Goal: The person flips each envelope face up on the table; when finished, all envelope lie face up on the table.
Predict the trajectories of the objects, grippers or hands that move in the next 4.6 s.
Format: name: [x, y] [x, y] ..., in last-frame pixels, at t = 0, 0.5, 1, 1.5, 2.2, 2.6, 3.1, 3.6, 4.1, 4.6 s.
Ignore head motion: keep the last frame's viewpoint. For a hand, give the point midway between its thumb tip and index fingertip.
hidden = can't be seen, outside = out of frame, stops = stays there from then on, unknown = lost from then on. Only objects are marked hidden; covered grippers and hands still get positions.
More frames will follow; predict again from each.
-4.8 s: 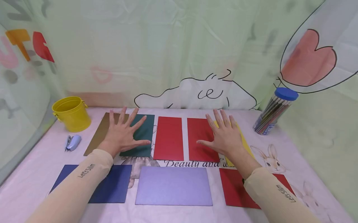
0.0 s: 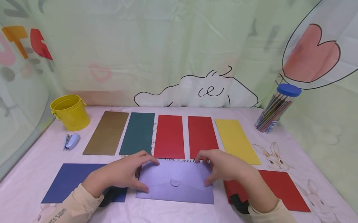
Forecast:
dark blue envelope: [88, 183] [88, 183] [88, 183] [88, 183] [89, 184] [87, 176] [95, 174] [94, 178] [96, 177] [98, 179]
left hand: [163, 178] [163, 179] [161, 180] [96, 178] [80, 189] [73, 175] [78, 162] [87, 177] [89, 176] [131, 166]
right hand: [208, 175] [207, 177] [204, 178] [154, 178] [132, 192] [130, 180] [140, 161] [140, 178] [140, 181] [176, 179]

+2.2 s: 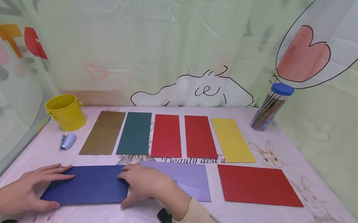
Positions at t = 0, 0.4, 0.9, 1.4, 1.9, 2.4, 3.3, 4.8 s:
dark blue envelope: [86, 184] [84, 176] [92, 174] [91, 178] [93, 177] stops
left hand: [77, 189] [69, 175] [75, 162] [84, 177] [86, 176] [128, 165] [241, 192] [235, 175]
right hand: [129, 191] [127, 179] [138, 160] [138, 177] [138, 180] [173, 177] [279, 193] [283, 175]

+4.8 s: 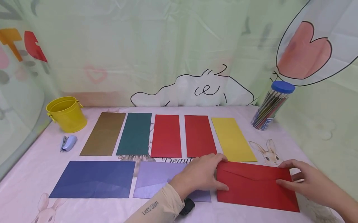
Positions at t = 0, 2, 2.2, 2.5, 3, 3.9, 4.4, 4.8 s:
brown envelope: [104, 133] [104, 133] [104, 133] [104, 133] [104, 133] [104, 134] [104, 130] [94, 123]
left hand: [236, 174] [237, 184] [232, 179] [183, 155] [116, 142] [108, 151] [107, 147] [97, 130]

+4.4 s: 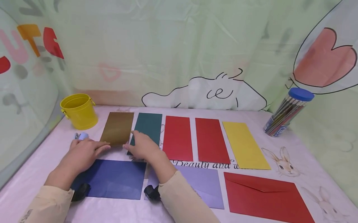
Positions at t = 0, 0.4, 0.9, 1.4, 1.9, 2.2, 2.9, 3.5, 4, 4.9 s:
brown envelope: [116, 129] [108, 122] [109, 131] [112, 133] stops
dark green envelope: [147, 133] [147, 133] [147, 133] [147, 133] [147, 133] [147, 133] [148, 135] [148, 127] [143, 122] [147, 136]
left hand: [118, 147] [110, 129] [113, 141] [119, 145] [129, 141] [151, 139] [156, 150] [155, 142] [143, 125] [146, 148]
right hand: [136, 139] [134, 142] [135, 150] [138, 152] [143, 148] [157, 148] [165, 153] [168, 138] [162, 140] [164, 152]

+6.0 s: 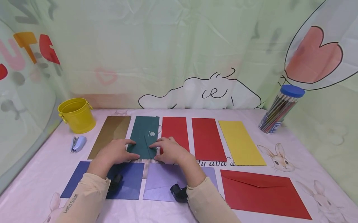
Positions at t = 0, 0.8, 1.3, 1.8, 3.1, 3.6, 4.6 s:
left hand: [146, 150] [162, 143] [177, 145] [181, 154] [176, 136] [178, 150] [176, 152]
right hand: [161, 154] [173, 142] [196, 148] [195, 154] [194, 146] [194, 150] [192, 152]

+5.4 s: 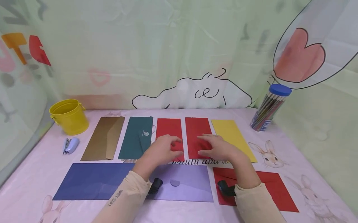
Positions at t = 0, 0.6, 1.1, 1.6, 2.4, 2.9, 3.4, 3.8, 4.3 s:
red envelope: [199, 138] [200, 138] [200, 139] [199, 140] [192, 126] [198, 134] [198, 139] stops
left hand: [191, 148] [203, 152] [204, 155] [204, 158] [199, 132] [200, 144] [203, 153] [201, 152] [201, 155]
right hand: [206, 145] [217, 148] [218, 152] [218, 151] [211, 139] [213, 144] [215, 146] stops

